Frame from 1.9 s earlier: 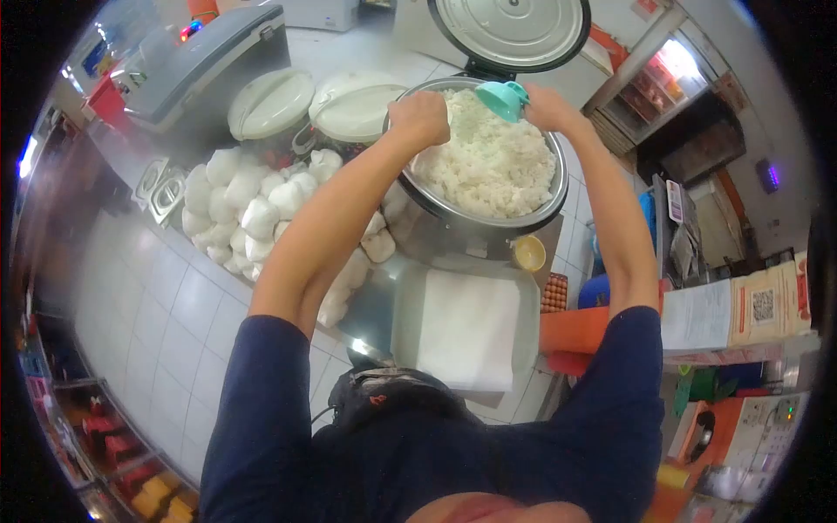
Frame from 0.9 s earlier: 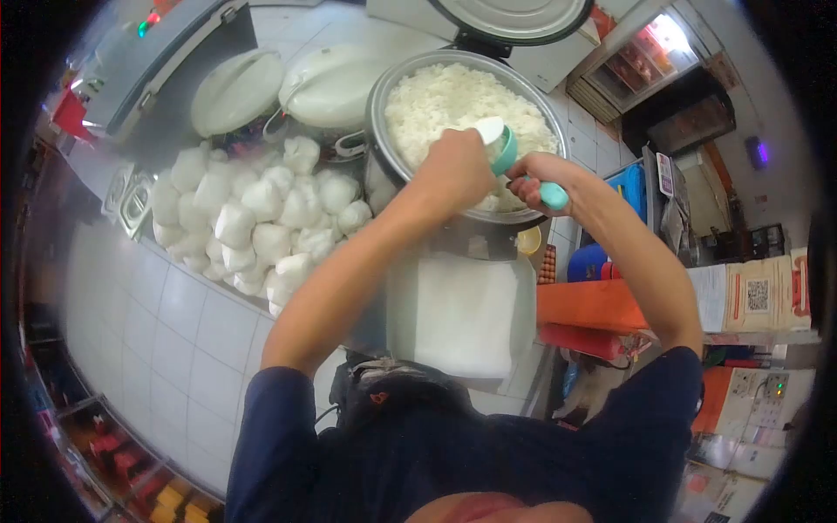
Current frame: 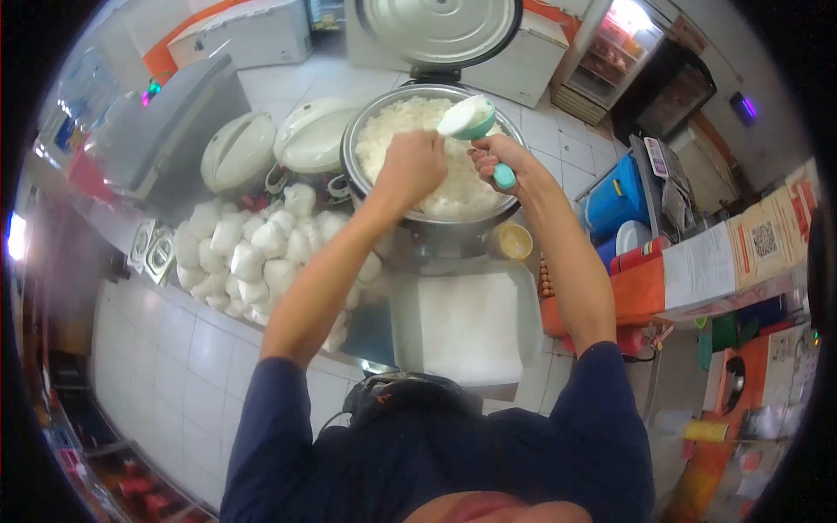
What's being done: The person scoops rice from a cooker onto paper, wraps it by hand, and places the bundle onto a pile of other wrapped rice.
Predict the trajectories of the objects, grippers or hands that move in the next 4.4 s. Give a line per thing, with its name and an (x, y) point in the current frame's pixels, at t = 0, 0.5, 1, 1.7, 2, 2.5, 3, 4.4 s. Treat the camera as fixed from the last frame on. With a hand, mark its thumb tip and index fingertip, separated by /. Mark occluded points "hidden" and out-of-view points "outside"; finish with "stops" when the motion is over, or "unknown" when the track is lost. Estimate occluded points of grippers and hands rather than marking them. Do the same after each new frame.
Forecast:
teal rice scoop: (479, 124) (481, 131) (507, 145) (526, 278) (448, 163) stops
white rice paddle: (456, 119) (476, 116) (410, 122) (398, 135) (392, 140) (384, 149) stops
left hand: (441, 138)/(437, 148) (462, 139)/(458, 144) (403, 137)/(391, 139) (447, 387)/(452, 369) (443, 377)/(437, 375) (454, 376)/(448, 373) (446, 373)/(446, 369) (436, 342)/(430, 352)
right hand: (474, 143)/(483, 147) (475, 161)/(477, 163) (508, 170)/(514, 184) (525, 308)/(556, 288) (466, 186)/(466, 158) (478, 353)/(475, 342) (508, 382)/(502, 373) (512, 337)/(513, 341)

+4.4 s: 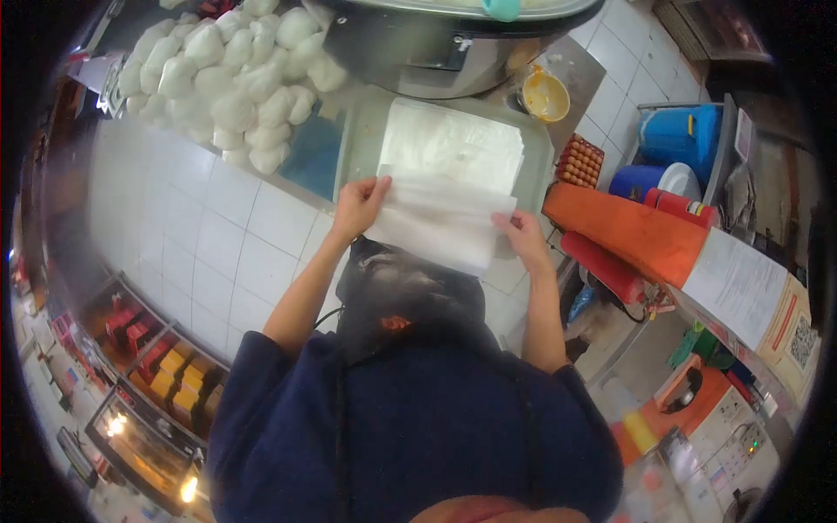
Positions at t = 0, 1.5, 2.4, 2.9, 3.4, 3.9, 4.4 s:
white paper rice wrapper: (445, 196) (449, 201) (442, 216) (439, 201) (439, 199) (354, 194) (258, 185)
left hand: (391, 186)/(383, 196) (439, 193)/(438, 180) (392, 213)/(409, 207) (410, 192)/(410, 179) (418, 181)/(421, 174) (336, 189)/(341, 186) (264, 213)/(273, 188)
right hand: (493, 215)/(495, 220) (460, 172)/(461, 166) (469, 237)/(466, 224) (469, 209)/(473, 201) (463, 196)/(456, 178) (363, 206)/(357, 181) (273, 182)/(278, 149)

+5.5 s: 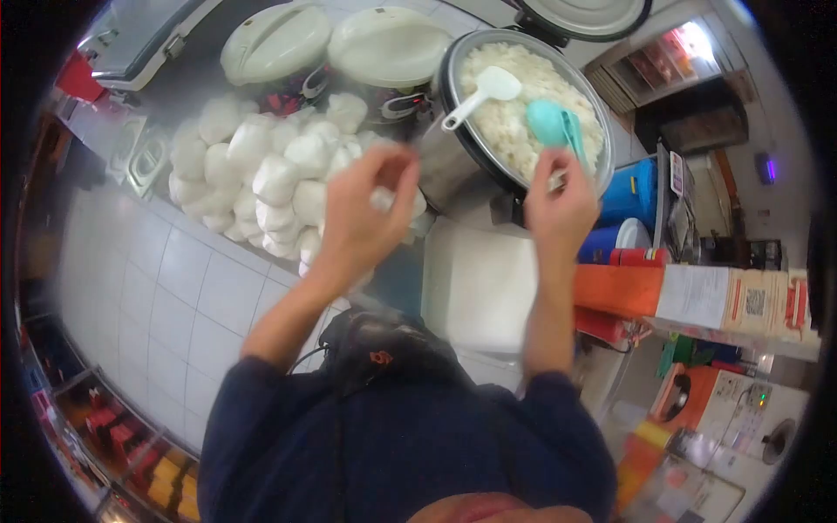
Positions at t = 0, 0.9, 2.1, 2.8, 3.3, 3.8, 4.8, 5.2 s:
teal rice scoop: (549, 123) (554, 122) (581, 106) (486, 288) (532, 100) stops
white rice paddle: (494, 85) (496, 110) (579, 113) (496, 103) stops
white paper rice wrapper: (487, 290) (487, 290) (487, 290) (511, 294) (498, 292) (505, 309) (501, 293) (497, 304)
left hand: (411, 175)/(412, 164) (481, 152)/(474, 139) (565, 144)/(552, 140) (482, 330)/(489, 314) (465, 334)/(464, 330) (480, 312)/(480, 306) (495, 318)/(503, 300) (497, 328)/(501, 317)
right hand: (544, 160)/(549, 151) (583, 146)/(587, 152) (592, 130)/(598, 133) (511, 319)/(516, 296) (643, 277)/(661, 261) (530, 319)/(527, 315) (516, 298)/(513, 289) (501, 314)/(505, 297)

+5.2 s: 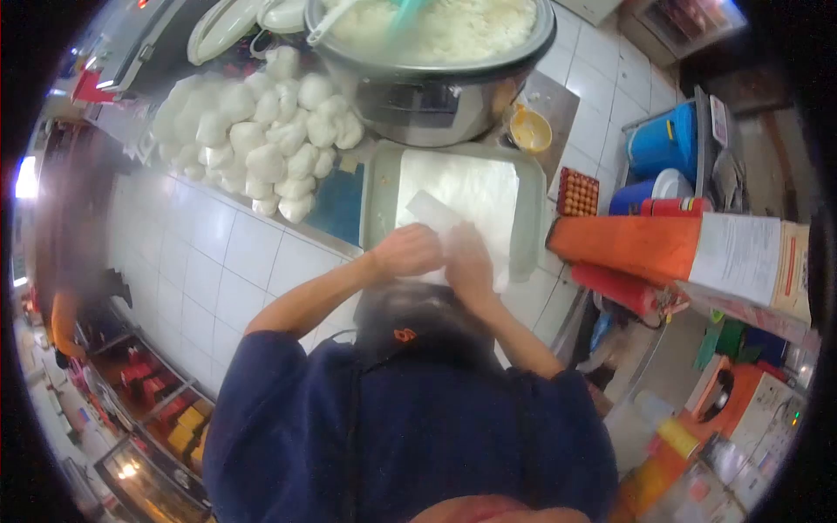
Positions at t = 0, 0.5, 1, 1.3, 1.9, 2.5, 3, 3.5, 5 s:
teal rice scoop: (408, 9) (408, 9) (408, 9) (408, 9) (408, 9) (408, 9) (408, 9) (408, 9) (460, 16)
white rice paddle: (333, 16) (333, 16) (333, 16) (333, 16) (333, 16) (333, 16) (333, 16) (333, 16) (386, 12)
white paper rice wrapper: (442, 233) (459, 231) (449, 241) (449, 235) (371, 222) (259, 209) (250, 124) hidden hidden
left hand: (440, 263)/(442, 248) (423, 227)/(432, 214) (426, 234)/(424, 230) (435, 226)/(440, 217) (354, 214)/(362, 211) (293, 211)/(296, 213) (279, 121)/(288, 121) (221, 74)/(230, 69) (379, 53)/(382, 57)
right hand: (455, 249)/(459, 227) (471, 244)/(476, 240) (467, 255)/(469, 252) (472, 241)/(470, 223) (391, 231)/(385, 213) (287, 225)/(299, 222) (264, 157)/(282, 122) (276, 76)/(286, 75) (484, 26)/(495, 41)

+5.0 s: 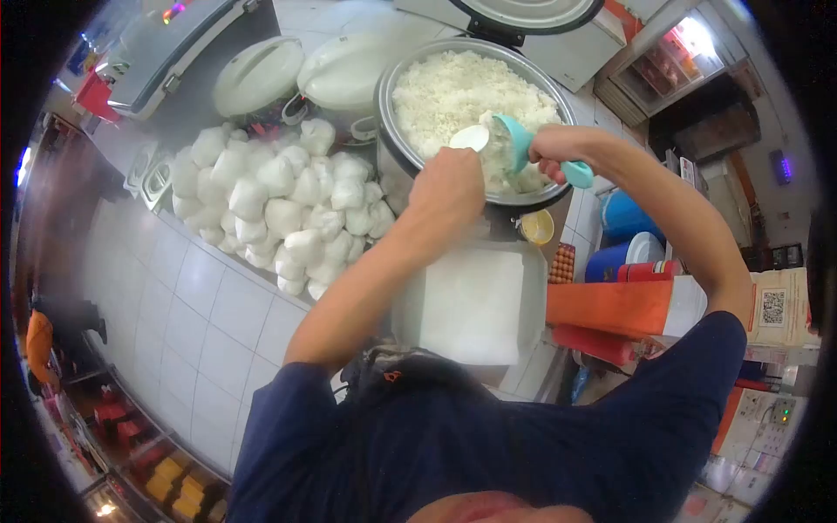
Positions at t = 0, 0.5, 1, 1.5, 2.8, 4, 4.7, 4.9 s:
teal rice scoop: (514, 141) (522, 106) (521, 109) (536, 101) (487, 304) hidden hidden hidden
white rice paddle: (468, 139) (435, 57) (508, 92) (550, 93) (453, 166) hidden hidden hidden
left hand: (463, 182)/(461, 183) (431, 76)/(423, 84) (491, 117)/(488, 121) (530, 118)/(528, 111) (431, 221)/(429, 217) (453, 340)/(454, 337) (444, 339)/(446, 332) (441, 341)/(444, 333)
right hand: (534, 157)/(539, 169) (540, 119)/(543, 123) (528, 132)/(536, 133) (531, 121)/(540, 124) (497, 320)/(510, 299) (493, 355)/(491, 352) (511, 354)/(508, 347) (514, 344)/(513, 337)

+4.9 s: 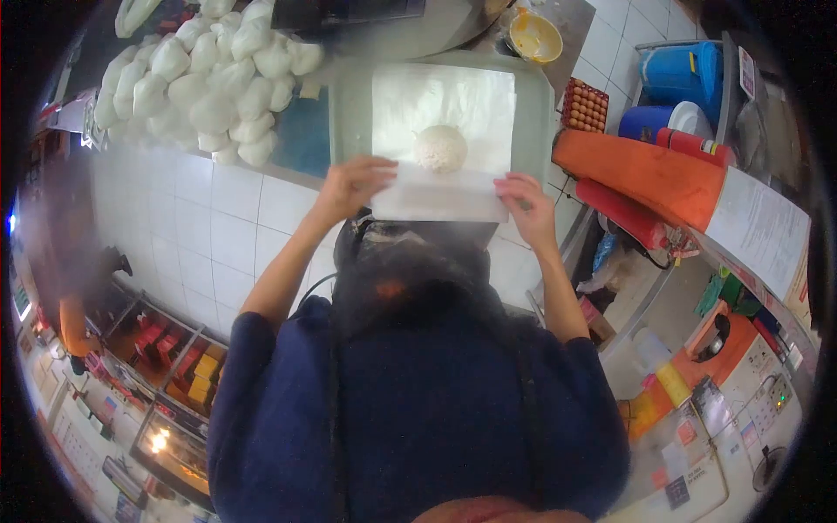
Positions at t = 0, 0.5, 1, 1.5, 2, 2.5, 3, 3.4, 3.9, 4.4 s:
white paper rice wrapper: (442, 148) (441, 136) (440, 134) (439, 127) (438, 126) (439, 125) (439, 124) (436, 124) (438, 157) (443, 163)
left hand: (391, 190)/(396, 180) (410, 145)/(412, 127) (438, 171)/(449, 144) (414, 115)/(421, 93) (402, 104)/(410, 87) (400, 104)/(410, 88) (398, 102)/(411, 89) (399, 103)/(409, 89) (432, 177)/(444, 160) (421, 177)/(440, 160)
right hand: (500, 197)/(497, 187) (467, 89)/(478, 73) (461, 106)/(466, 100) (462, 105)/(466, 103) (466, 105)/(467, 102) (464, 102)/(465, 98) (463, 104)/(464, 99) (457, 96)/(461, 70) (451, 153)/(444, 139) (457, 193)/(457, 174)

